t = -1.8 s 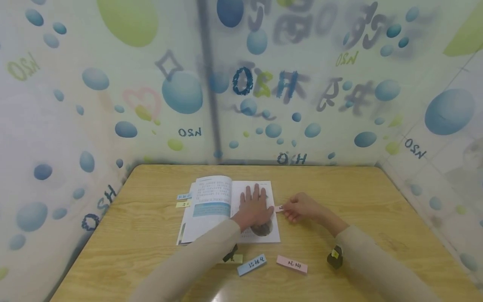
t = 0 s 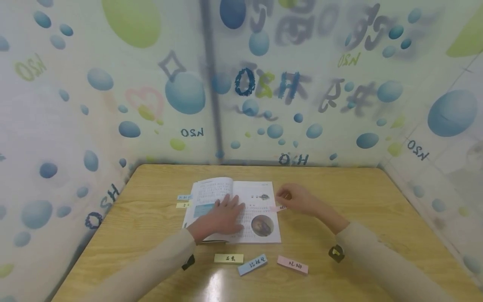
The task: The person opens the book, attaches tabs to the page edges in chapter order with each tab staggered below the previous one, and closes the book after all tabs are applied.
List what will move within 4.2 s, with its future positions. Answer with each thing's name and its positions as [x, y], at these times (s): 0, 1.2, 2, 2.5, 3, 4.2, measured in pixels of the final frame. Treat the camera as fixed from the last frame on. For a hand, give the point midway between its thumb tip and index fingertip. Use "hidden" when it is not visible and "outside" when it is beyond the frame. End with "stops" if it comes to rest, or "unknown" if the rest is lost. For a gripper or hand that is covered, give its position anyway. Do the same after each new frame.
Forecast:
left hand: [239, 215] [209, 226] [205, 223] [200, 222] [200, 216] unknown
right hand: [272, 199] [257, 234] [258, 230] stops

